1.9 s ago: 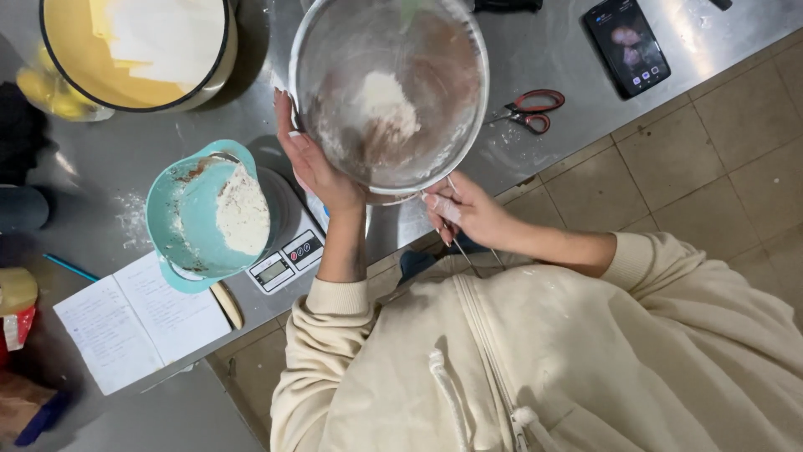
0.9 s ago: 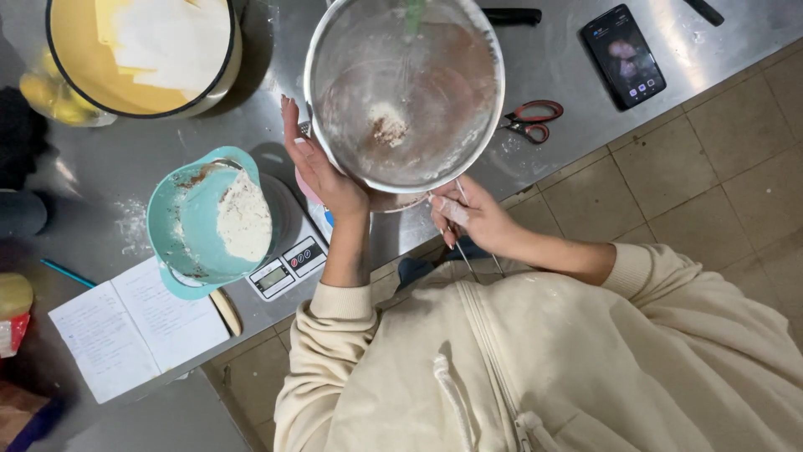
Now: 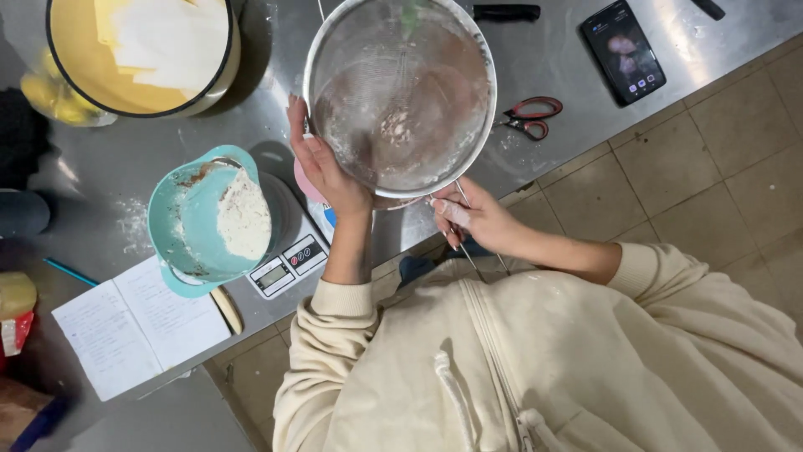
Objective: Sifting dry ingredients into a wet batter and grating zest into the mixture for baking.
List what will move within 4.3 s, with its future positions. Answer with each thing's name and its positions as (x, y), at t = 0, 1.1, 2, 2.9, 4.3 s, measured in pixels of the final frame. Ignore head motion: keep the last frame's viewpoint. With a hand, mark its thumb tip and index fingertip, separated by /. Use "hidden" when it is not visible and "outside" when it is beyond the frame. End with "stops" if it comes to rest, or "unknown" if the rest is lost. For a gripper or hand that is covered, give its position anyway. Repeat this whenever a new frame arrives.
metal mesh sieve: (400, 94) (428, 77) (414, 87) (410, 125) (406, 118)
teal plastic bowl: (210, 221) (210, 221) (181, 135) (385, 73) (400, 56)
left hand: (306, 141)/(295, 101) (135, 238)/(93, 232) (173, 207)/(163, 191) (315, 107)/(275, 64) (323, 96)/(282, 52)
right hand: (444, 199)/(440, 194) (454, 183)/(451, 178) (447, 190)/(444, 187) (440, 197)/(438, 194) (440, 199)/(437, 195)

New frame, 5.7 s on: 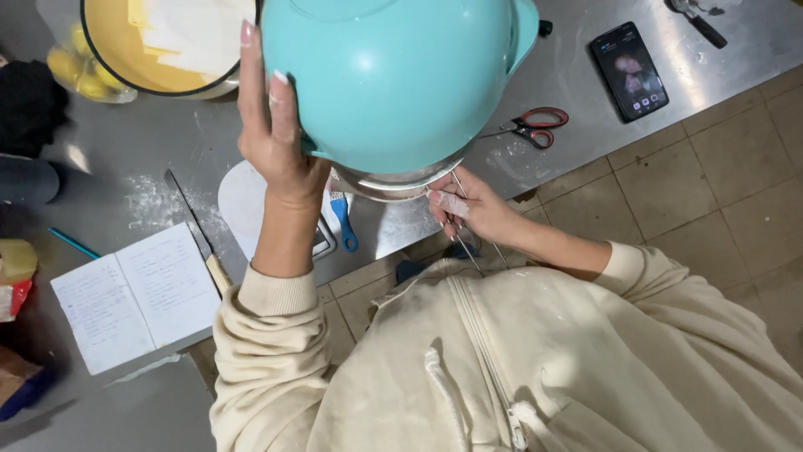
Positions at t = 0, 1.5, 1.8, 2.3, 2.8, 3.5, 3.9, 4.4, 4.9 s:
metal mesh sieve: (399, 180) (395, 95) (396, 101) (399, 101) (412, 92) (403, 100) (393, 105) stops
teal plastic bowl: (386, 75) (215, 217) stops
left hand: (339, 81)/(316, 68) (170, 240)/(152, 197) (280, 147)/(266, 104) (290, 148)/(277, 110) (287, 147)/(279, 111) (289, 150)/(281, 114) (291, 148)/(282, 113) (292, 144)/(283, 109) (293, 139)/(282, 103)
right hand: (435, 195)/(434, 191) (439, 195)/(435, 191) (441, 198)/(439, 195) (441, 199)/(439, 195) (441, 201)/(440, 199) (440, 207)/(438, 204) stops

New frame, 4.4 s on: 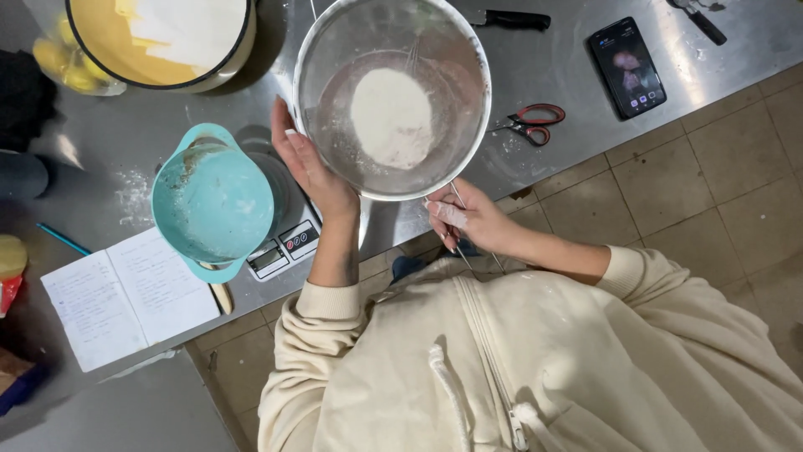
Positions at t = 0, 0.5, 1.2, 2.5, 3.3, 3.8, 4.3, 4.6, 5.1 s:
metal mesh sieve: (393, 97) (391, 98) (407, 86) (400, 78) (427, 69) (412, 77) (406, 81) (394, 86) (407, 71)
left hand: (287, 137)/(277, 101) (288, 131)/(277, 95) (289, 135)/(270, 99) (288, 134)/(270, 97) (295, 133)/(266, 100) (297, 134)/(267, 97) (285, 135)/(259, 96) stops

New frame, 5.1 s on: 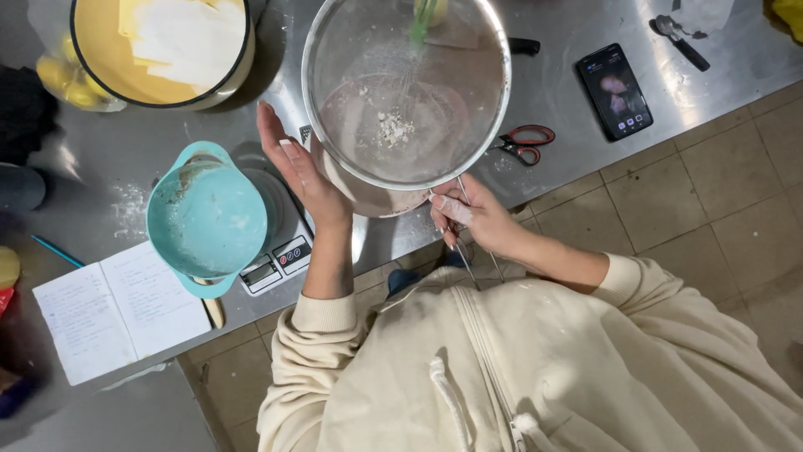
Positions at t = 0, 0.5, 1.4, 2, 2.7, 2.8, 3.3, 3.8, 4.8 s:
metal mesh sieve: (406, 83) (395, 82) (452, 131) (359, 137) (322, 298) (324, 292) outside outside outside
left hand: (285, 146)/(261, 109) (251, 223)/(232, 177) outside outside outside outside outside outside outside
right hand: (438, 200)/(435, 197) (445, 185)/(441, 183) (478, 183)/(482, 189) (458, 177)/(463, 182) (421, 275)/(425, 274) (433, 276)/(440, 274) outside outside outside

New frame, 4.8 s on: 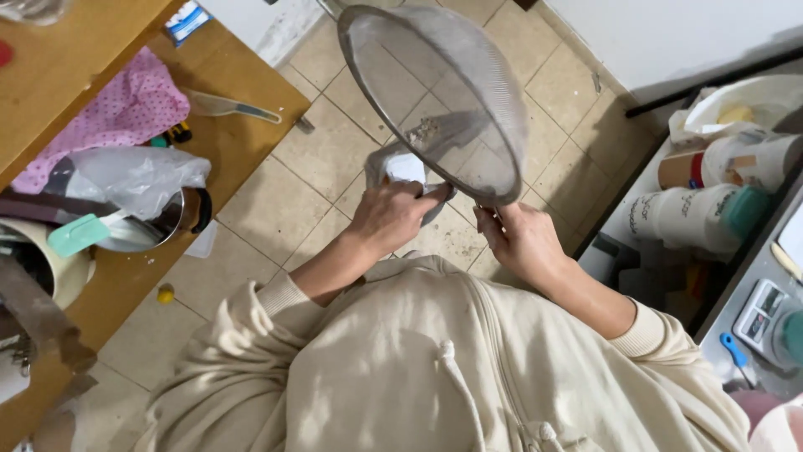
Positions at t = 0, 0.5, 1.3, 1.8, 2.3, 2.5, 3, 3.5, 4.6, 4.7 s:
metal mesh sieve: (434, 100) (411, 96) (380, 111) (378, 100) (422, 90) (485, 71) (652, 98) (657, 75) (536, 29) (493, 12)
gray plastic trash bag: (412, 157) (379, 123) (374, 112) (371, 88) (365, 108) (371, 90) (340, 21) (267, 1) outside outside
left hand: (420, 199)/(434, 201) (373, 204)/(404, 191) (375, 193)/(399, 180) (385, 181)/(408, 173) (391, 175)/(411, 167) (395, 162)/(407, 152) (376, 35)/(386, 23) outside outside outside
right hand: (482, 218)/(484, 205) (469, 201)/(473, 190) (465, 198)/(456, 178) (460, 186)/(453, 165) (463, 193)/(461, 176) (475, 185)/(477, 179) (559, 202)/(568, 200) (562, 180)/(568, 178) (509, 153)/(509, 148) (500, 146)/(497, 140)

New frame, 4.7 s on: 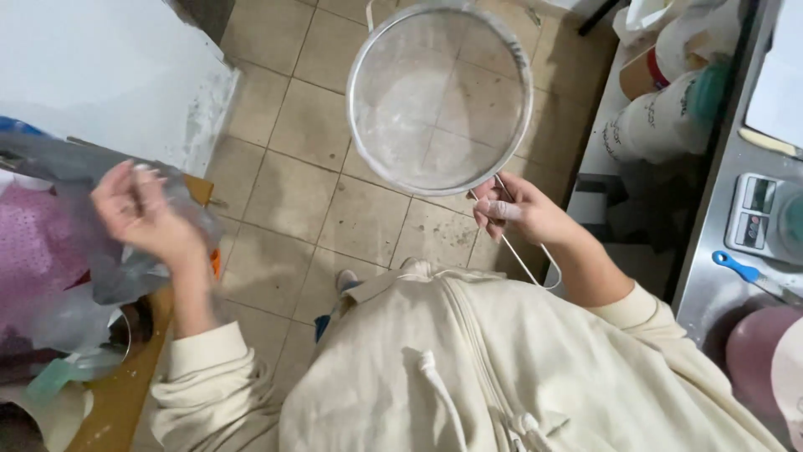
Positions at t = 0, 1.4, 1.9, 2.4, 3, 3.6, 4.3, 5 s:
metal mesh sieve: (439, 98) outside hidden hidden hidden hidden hidden hidden
left hand: (146, 166)/(129, 159) outside unknown
right hand: (484, 203)/(481, 197) (539, 171)/(517, 178) (617, 170)/(592, 175) (753, 203)/(721, 198) outside outside outside outside

